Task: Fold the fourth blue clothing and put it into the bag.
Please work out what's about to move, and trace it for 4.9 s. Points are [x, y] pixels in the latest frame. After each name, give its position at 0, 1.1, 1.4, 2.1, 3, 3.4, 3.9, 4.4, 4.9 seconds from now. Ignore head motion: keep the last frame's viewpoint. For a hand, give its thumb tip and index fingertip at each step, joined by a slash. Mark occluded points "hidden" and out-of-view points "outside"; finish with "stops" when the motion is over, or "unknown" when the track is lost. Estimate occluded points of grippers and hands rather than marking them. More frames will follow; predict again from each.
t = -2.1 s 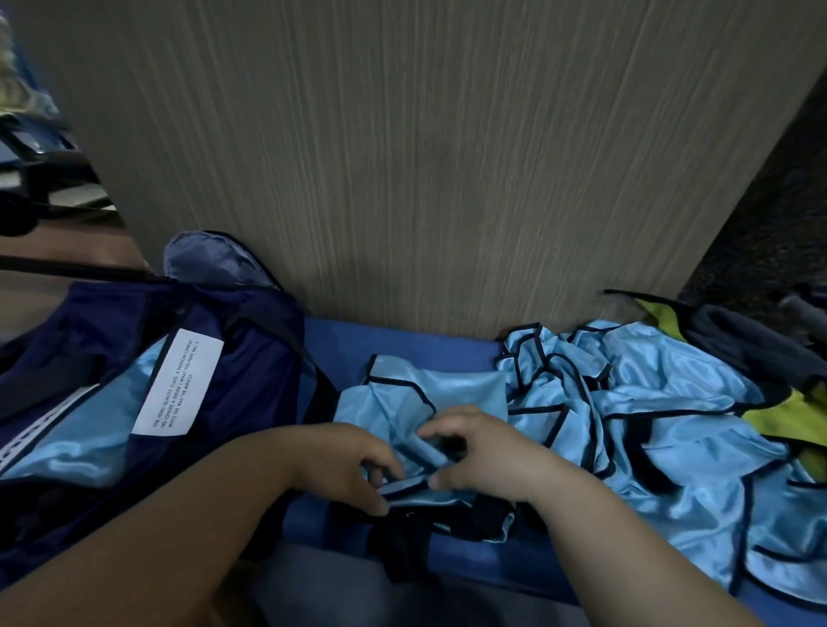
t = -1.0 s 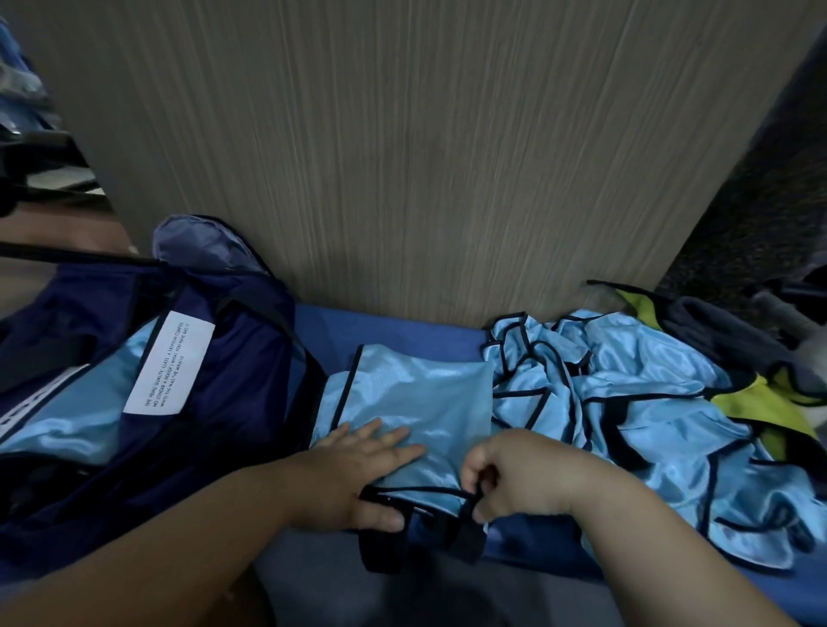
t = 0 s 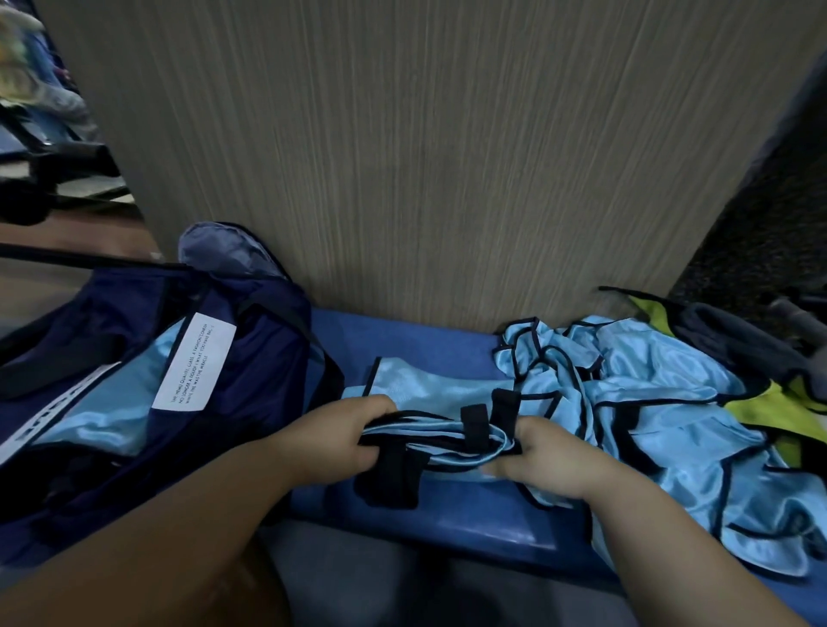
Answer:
light blue sports bib with black trim: [437, 433] [434, 423] [450, 425] [439, 444] [263, 358] [123, 342] [103, 353] [105, 365] [151, 351]
left hand: [382, 451]/[401, 435] [403, 367]/[395, 344] [447, 418]/[438, 378] [423, 413]/[419, 362] [131, 360]/[109, 327] [121, 360]/[103, 350] [47, 314]/[35, 342] [118, 335]/[125, 320] [161, 349]/[172, 320]
right hand: [477, 468]/[468, 447] [495, 398]/[507, 389] [487, 406]/[463, 377] [444, 421]/[462, 423] [312, 349]/[318, 280] [173, 334]/[205, 281] [151, 348]/[170, 310] [126, 366]/[158, 309] [198, 371]/[229, 352]

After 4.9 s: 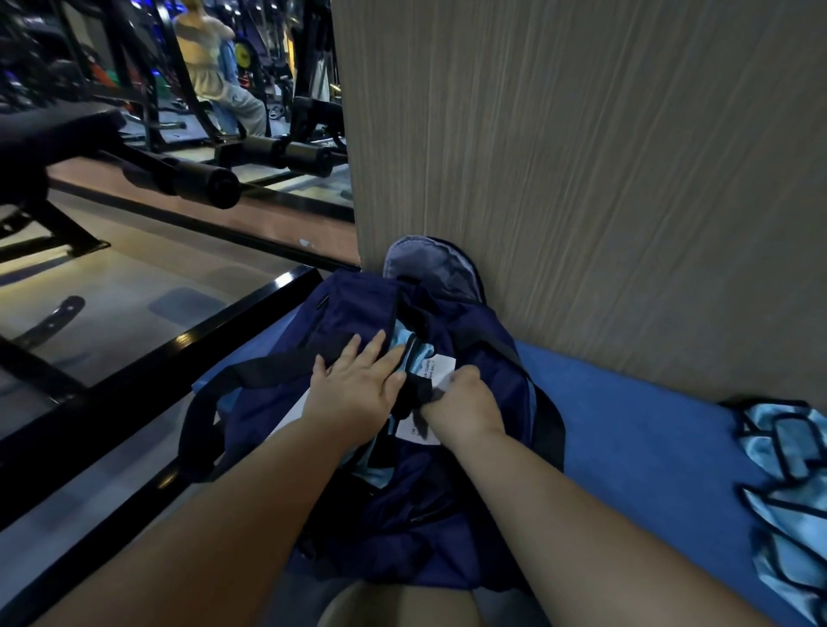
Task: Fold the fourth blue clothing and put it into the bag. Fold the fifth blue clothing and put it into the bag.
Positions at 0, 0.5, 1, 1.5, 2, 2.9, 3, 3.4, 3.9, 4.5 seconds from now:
light blue sports bib with black trim: [792, 543] [792, 543] [792, 543] [792, 543] outside outside outside outside outside outside
left hand: [398, 369]/[402, 337] [396, 361]/[401, 339] [629, 474]/[581, 402] outside/[801, 538] outside/[822, 526] outside outside outside/[806, 574] [735, 453]/[711, 483] outside/[797, 476]
right hand: [424, 395]/[449, 380] [445, 393]/[447, 366] [650, 439]/[632, 406] outside outside outside outside outside outside outside

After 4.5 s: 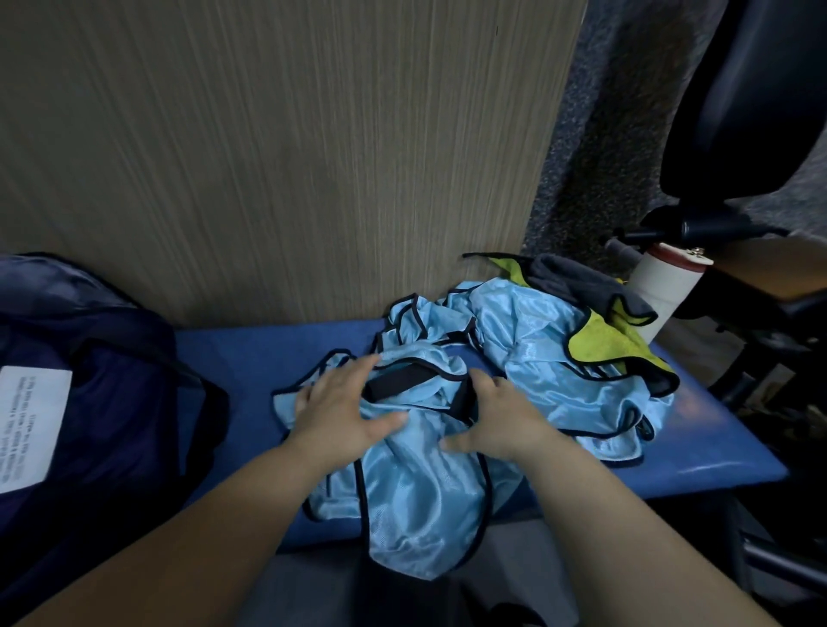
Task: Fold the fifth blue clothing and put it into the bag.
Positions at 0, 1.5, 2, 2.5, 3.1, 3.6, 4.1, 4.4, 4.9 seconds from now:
light blue sports bib with black trim: [411, 459] [339, 388] [325, 345] [368, 321] [314, 380] [223, 355] [189, 288] [204, 259] [133, 189]
left hand: [407, 407]/[377, 352] [252, 182]/[236, 165] [282, 111]/outside [365, 195]/outside [257, 11]/outside outside outside outside outside
right hand: [438, 443]/[471, 367] [422, 163]/[430, 166] outside outside outside [251, 326]/[269, 263] [420, 88]/[472, 73] outside outside

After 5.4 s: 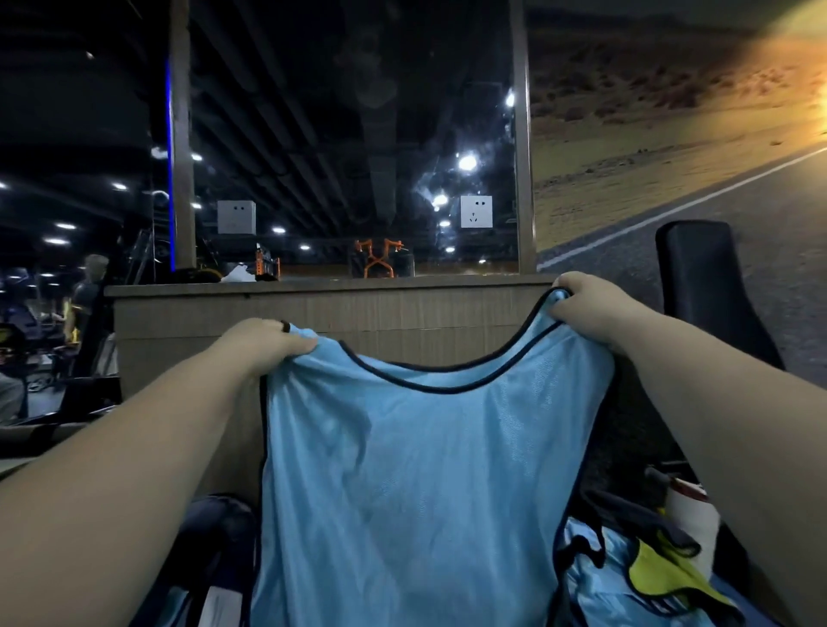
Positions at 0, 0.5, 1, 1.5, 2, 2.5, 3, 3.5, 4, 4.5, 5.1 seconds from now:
light blue sports bib with black trim: [420, 491] [425, 494] [419, 500] [438, 508] [458, 509] [436, 524] [441, 519] [461, 502] [429, 496] [429, 509] [461, 495]
left hand: [321, 338]/[306, 353] [303, 339]/[312, 332] [316, 320]/[310, 302] [319, 331]/[308, 322] [298, 331]/[317, 318] [297, 333]/[293, 344] [332, 321]/[319, 334] [398, 319]/[397, 325] [419, 326]/[406, 315] [427, 319]/[418, 313] [474, 437]/[444, 394]
right hand: [551, 305]/[548, 302] [543, 379]/[541, 363] [556, 321]/[543, 314] [555, 320]/[575, 310] [541, 310]/[556, 305] [545, 378]/[571, 357] [543, 344]/[561, 325] [496, 301]/[483, 302] [432, 327]/[428, 327] [422, 342]/[422, 304] [448, 287]/[458, 290]

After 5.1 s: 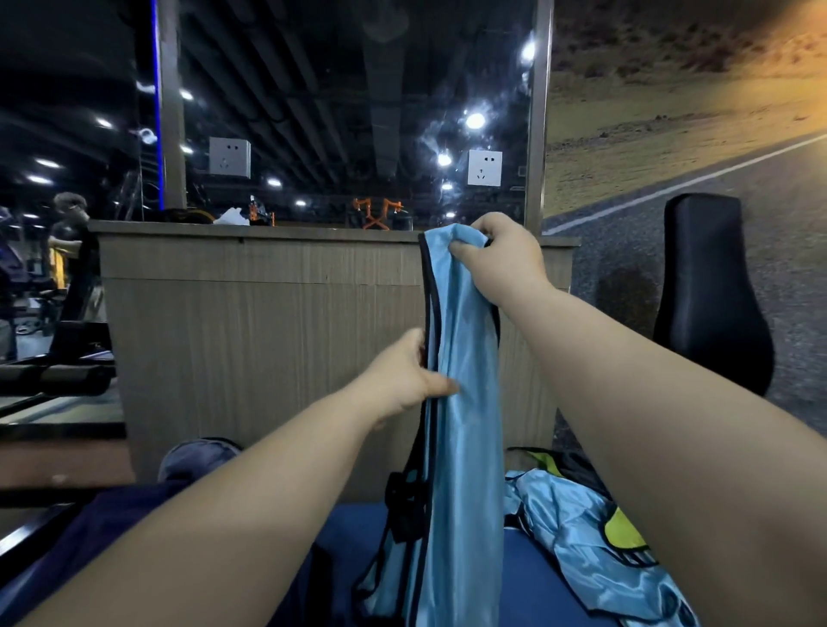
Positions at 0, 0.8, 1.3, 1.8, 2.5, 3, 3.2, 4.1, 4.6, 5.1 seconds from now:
light blue sports bib with black trim: [455, 446] [452, 472] [503, 463] [515, 478] [435, 486] [435, 481] [448, 471] [443, 599] [464, 584] [477, 583]
left hand: [473, 391]/[443, 348] [401, 456]/[411, 429] [458, 461]/[435, 451] [467, 521]/[467, 517] [430, 415]/[436, 418] [417, 467]/[422, 444] [393, 472]/[400, 449] [364, 519]/[380, 500] [472, 617]/[449, 558] [485, 573]/[462, 545]
right hand: [456, 236]/[466, 240] [581, 259]/[582, 263] [541, 236]/[541, 233] [520, 268]/[517, 265] [423, 380]/[436, 359] [461, 382]/[465, 381] [479, 394]/[485, 392] [533, 505]/[539, 489] [633, 495]/[643, 510] [627, 503]/[642, 492]

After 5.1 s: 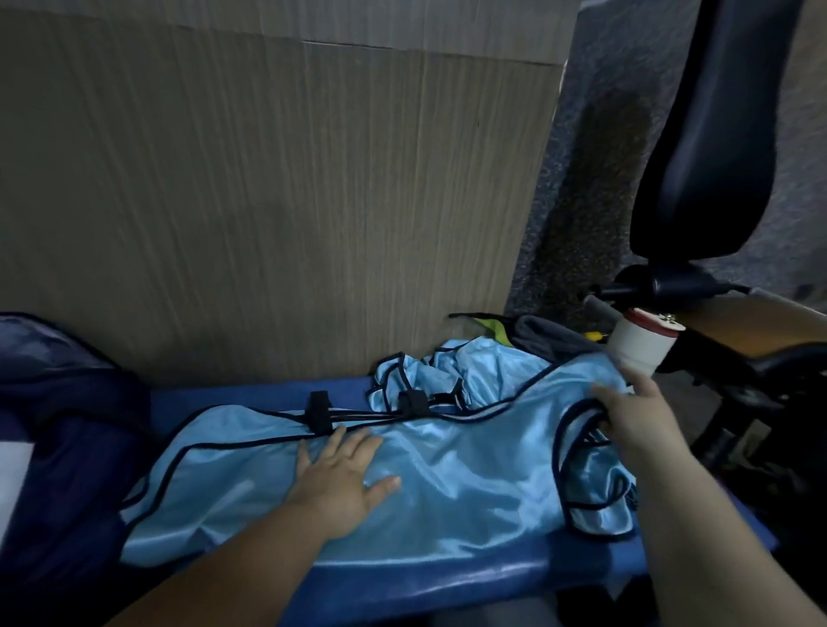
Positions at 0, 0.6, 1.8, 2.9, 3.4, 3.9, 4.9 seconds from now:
light blue sports bib with black trim: [394, 478] [385, 483] [381, 497] [365, 489] [359, 494] [359, 496] [394, 485]
left hand: [399, 476]/[383, 430] [436, 475]/[439, 431] [404, 422]/[418, 432] [433, 508]/[421, 457] [433, 515]/[421, 461] [398, 493]/[375, 447] [255, 423]/[271, 419]
right hand: [590, 381]/[609, 366] [578, 414]/[625, 392] [466, 383]/[466, 362] [485, 409]/[475, 407] [483, 420]/[505, 437] [464, 445]/[481, 454] [497, 460]/[504, 450]

